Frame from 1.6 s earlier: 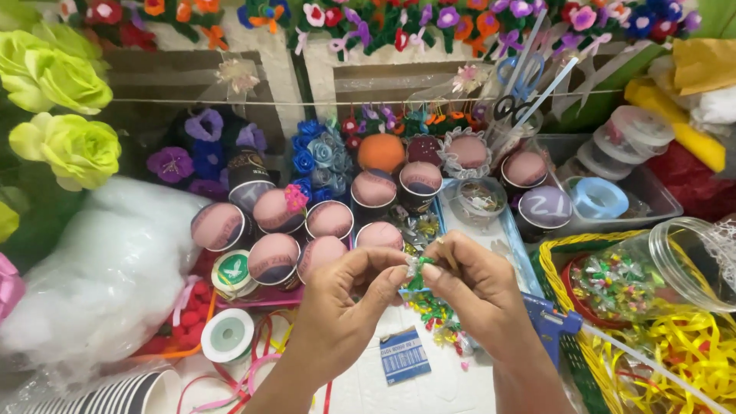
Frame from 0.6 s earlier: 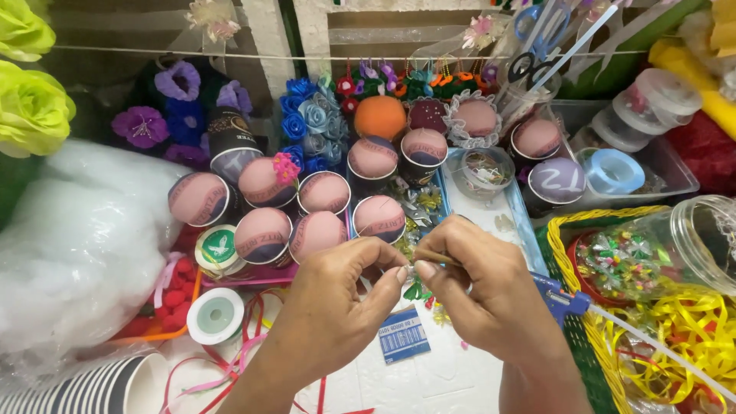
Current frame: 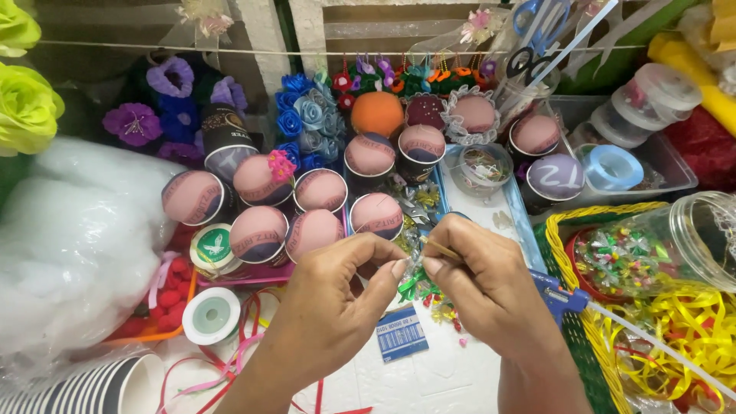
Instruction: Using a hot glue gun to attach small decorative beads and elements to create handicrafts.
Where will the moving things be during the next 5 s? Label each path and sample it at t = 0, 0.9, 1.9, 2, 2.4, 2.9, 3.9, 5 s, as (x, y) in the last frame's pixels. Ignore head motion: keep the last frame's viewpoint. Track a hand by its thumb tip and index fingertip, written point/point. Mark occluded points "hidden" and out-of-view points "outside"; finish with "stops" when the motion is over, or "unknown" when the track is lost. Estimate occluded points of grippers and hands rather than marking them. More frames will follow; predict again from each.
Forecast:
small green and silver ribbon bow: (413, 279) (411, 272) (404, 265) (403, 263) (400, 261) (394, 252) (405, 330) (405, 330)
thin wooden stick: (443, 250) (424, 251) (401, 265) (405, 260) hidden hidden hidden outside
left hand: (400, 266)/(410, 271) (403, 263)/(410, 270) (389, 264)/(395, 260) (389, 262)/(396, 260) (391, 250)/(393, 255) (387, 242)/(388, 257) (405, 311)/(402, 305) outside
right hand: (432, 256)/(440, 274) (427, 255)/(435, 272) (425, 260)/(423, 267) (428, 262)/(425, 269) (438, 245)/(441, 262) (730, 333)/(714, 359) outside outside

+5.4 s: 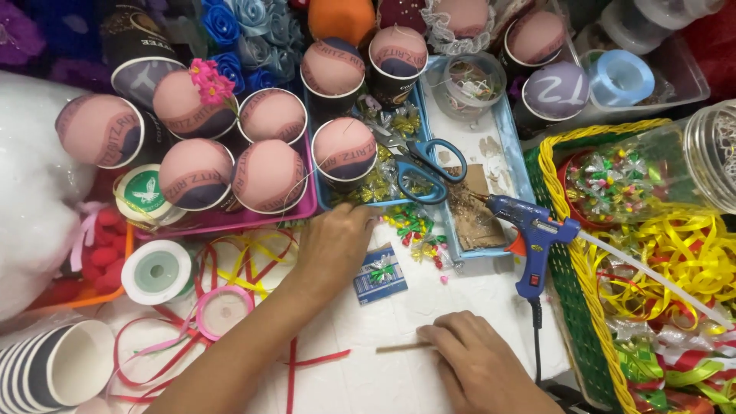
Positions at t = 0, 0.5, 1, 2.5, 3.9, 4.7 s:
thin wooden stick: (420, 345) (435, 363) stops
blue-handled scissors: (419, 162) (419, 162) (419, 162) (405, 151) (450, 283) (450, 282)
left hand: (371, 219)/(374, 211) (369, 223)/(373, 219) (359, 239)/(362, 236) (374, 239)/(377, 242) (368, 227)/(367, 223) (367, 230)/(364, 227)
right hand: (439, 354)/(422, 332) (534, 311)/(535, 299) (530, 299)/(551, 277) (435, 192)/(427, 160) (459, 316)/(459, 308) (460, 316)/(463, 313)

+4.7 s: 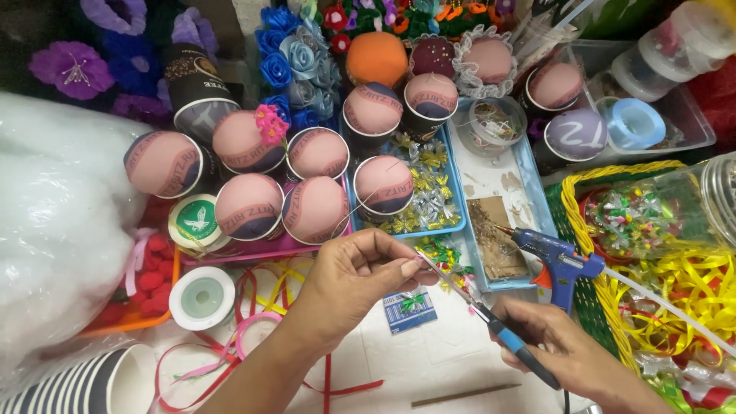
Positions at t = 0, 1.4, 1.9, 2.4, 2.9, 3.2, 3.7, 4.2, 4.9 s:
blue-handled scissors: (485, 314) (462, 186) (453, 181) (443, 197) stops
blue hot glue gun: (562, 260) (562, 260) (562, 260) (562, 260) (562, 260) (568, 258) (563, 260) (581, 305) (515, 312)
small pink bead: (423, 265) (436, 280) (442, 284) (439, 272) (425, 280) hidden hidden hidden (394, 284)
left hand: (417, 265)/(413, 261) (427, 298)/(430, 291) (431, 295)/(435, 291) (427, 279)/(430, 277) (418, 280)/(420, 283) (396, 288)/(391, 288) (368, 294)/(378, 298) (367, 289)/(378, 291) (376, 284)/(377, 288)
right hand: (496, 348)/(497, 345) (473, 211)/(499, 210) (463, 201)/(490, 197) (455, 221)/(466, 207) (589, 321)/(593, 301) (549, 296)/(571, 284) (548, 300)/(570, 294) (551, 332)/(565, 312) (495, 342)/(497, 325)

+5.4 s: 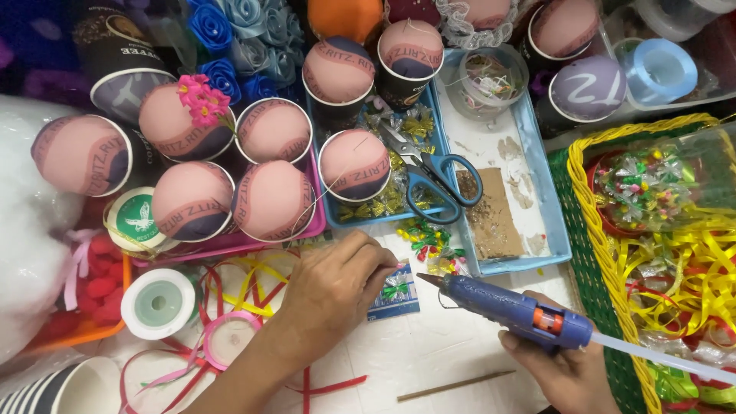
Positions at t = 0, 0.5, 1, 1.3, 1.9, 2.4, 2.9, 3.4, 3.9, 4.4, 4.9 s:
small pink bead: (400, 266) (409, 275) stops
left hand: (397, 263)/(387, 265) (404, 268)/(397, 273) stops
right hand: (506, 339)/(517, 307) (503, 336)/(509, 318) (503, 333)/(504, 326) (504, 331)/(505, 327) (506, 333)/(508, 325) (507, 333)/(509, 326) (508, 335)/(513, 314) (504, 332)/(510, 331) (508, 334)/(514, 319) (508, 333)/(511, 325) (508, 334)/(512, 327)

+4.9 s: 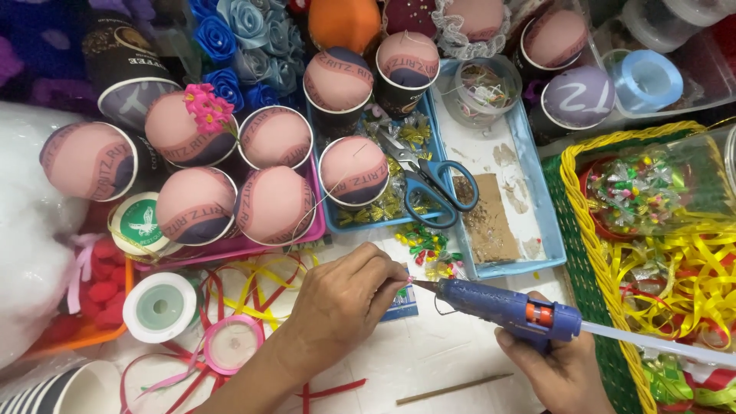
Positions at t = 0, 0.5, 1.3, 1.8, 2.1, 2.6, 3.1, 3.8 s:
blue hot glue gun: (516, 313) (558, 270) (545, 228) (546, 237) stops
small pink bead: (411, 279) (409, 279) (400, 279) (392, 277) (382, 278) (387, 287) (382, 286) hidden
left hand: (404, 275)/(397, 278) (402, 277)/(398, 279) (392, 279)/(386, 279) (388, 278)/(381, 276) (378, 279)/(370, 278) (382, 285)/(376, 288) (381, 285)/(373, 288) (383, 283)/(373, 279)
right hand: (504, 335)/(508, 329) (536, 304)/(541, 287) (539, 271)/(535, 247) (566, 285)/(575, 252) (533, 310)/(535, 273) (426, 313)/(414, 298) (418, 292)/(414, 286) (431, 319)/(417, 304)

